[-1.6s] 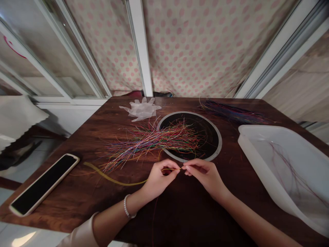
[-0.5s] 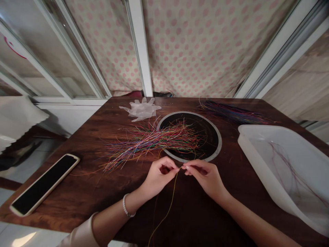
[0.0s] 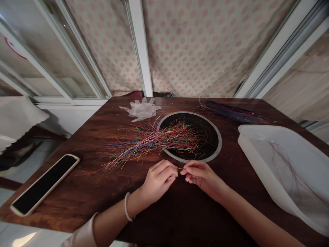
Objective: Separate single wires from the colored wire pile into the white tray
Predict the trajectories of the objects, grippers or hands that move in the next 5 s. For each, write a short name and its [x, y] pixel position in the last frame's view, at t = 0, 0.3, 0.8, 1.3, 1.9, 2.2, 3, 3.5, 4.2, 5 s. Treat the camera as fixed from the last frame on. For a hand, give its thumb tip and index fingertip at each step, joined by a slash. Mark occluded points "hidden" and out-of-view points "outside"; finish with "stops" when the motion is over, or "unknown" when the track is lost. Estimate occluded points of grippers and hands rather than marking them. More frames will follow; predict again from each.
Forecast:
yellow wire: [180, 169] [181, 170] [169, 199] [167, 206] [161, 199] [159, 201] [162, 200] [176, 205] [173, 206] [165, 205]
left hand: [173, 171]/[177, 179] [175, 172]/[177, 179] [179, 174]/[184, 176] [182, 171]/[182, 175] [179, 170]/[181, 173] [180, 171]/[182, 173] [180, 172]/[182, 174] [185, 174]/[184, 178] [183, 177]/[180, 181] [184, 176]/[179, 179]
right hand: [186, 170]/[185, 169] [187, 170]/[188, 169] [186, 172]/[186, 172] [184, 172]/[183, 171] [185, 173]/[185, 178] [185, 172]/[185, 179] [186, 167]/[185, 177] [190, 161]/[188, 171] [185, 172]/[183, 171] [187, 170]/[182, 174]

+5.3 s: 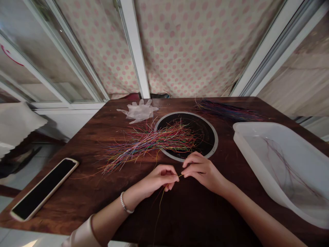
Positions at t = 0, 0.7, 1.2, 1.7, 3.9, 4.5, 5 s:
yellow wire: [160, 206] [167, 204] [176, 201] [186, 188] hidden hidden hidden
left hand: [181, 178]/[178, 182] [179, 174]/[177, 179] [173, 164]/[173, 169] [170, 145]/[167, 150] unknown
right hand: [184, 171]/[181, 178] [183, 169]/[180, 163] [174, 175]/[173, 176] [188, 159]/[172, 176] [191, 158]/[186, 154] unknown

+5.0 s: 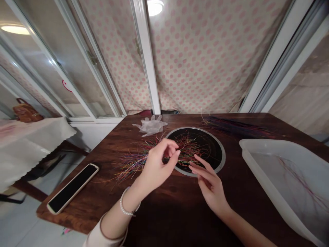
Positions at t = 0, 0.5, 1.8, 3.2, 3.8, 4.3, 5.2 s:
left hand: [173, 166]/[174, 168] [181, 170]/[185, 161] [184, 175]/[187, 175] [186, 176]/[189, 175] stops
right hand: [199, 176]/[189, 167] [197, 183]/[184, 171] [202, 175]/[189, 163] [193, 166]/[190, 164] [195, 163]/[194, 162] [195, 163]/[193, 161] [229, 153]/[231, 155]

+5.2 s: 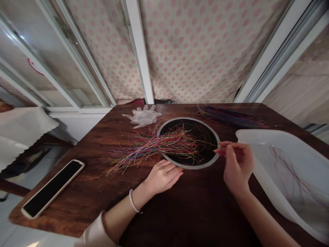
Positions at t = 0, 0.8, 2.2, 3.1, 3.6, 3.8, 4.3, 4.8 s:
thin yellow-green wire: [205, 143] [195, 149] [217, 142] hidden hidden hidden hidden hidden
yellow wire: hidden hidden hidden hidden hidden hidden [186, 153] [206, 135]
right hand: [228, 145]/[230, 147] [205, 151]/[202, 150] [236, 141]/[239, 146] [262, 143]/[264, 146] [208, 151]/[205, 149] [195, 161]/[194, 161] [199, 156]/[194, 157] [227, 141]/[225, 140]

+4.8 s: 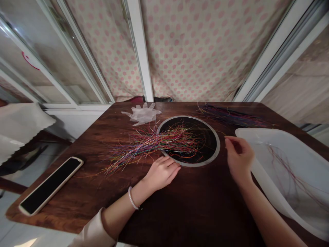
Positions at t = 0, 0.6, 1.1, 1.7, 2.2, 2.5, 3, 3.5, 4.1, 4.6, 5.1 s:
yellow wire: [207, 133] [197, 122] [194, 129] [192, 143] [221, 120] [226, 124] stops
right hand: [227, 139]/[224, 138] [225, 140]/[222, 138] [219, 142]/[216, 141] [213, 144]/[208, 145] [217, 142]/[219, 139] [215, 143]/[223, 135] [193, 158]/[186, 155] [193, 159]/[186, 155] [198, 152]/[192, 149] [195, 156]/[187, 152] [196, 154]/[190, 151]

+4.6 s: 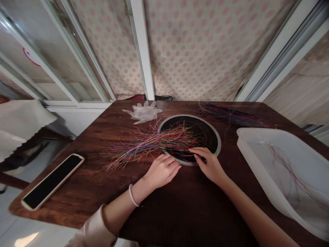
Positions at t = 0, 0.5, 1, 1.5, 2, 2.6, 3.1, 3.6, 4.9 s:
red wire: hidden [183, 150] [198, 140] [225, 138] [165, 171] [147, 186] [174, 168] [175, 170] [175, 174]
left hand: [180, 166]/[179, 166] [180, 166]/[179, 166] [179, 165]/[180, 164] [170, 152]/[176, 149] [156, 152]/[160, 153] [176, 161]/[171, 168] [173, 166]/[172, 172] [174, 169]/[176, 173] [174, 171]/[176, 175]
right hand: [196, 155]/[188, 151] [197, 152]/[191, 149] [218, 141]/[216, 139] [277, 141]/[284, 130] [191, 199]/[177, 205] [181, 168]/[176, 168] [181, 170]/[177, 164] [179, 177]/[174, 167] [179, 179]/[173, 175]

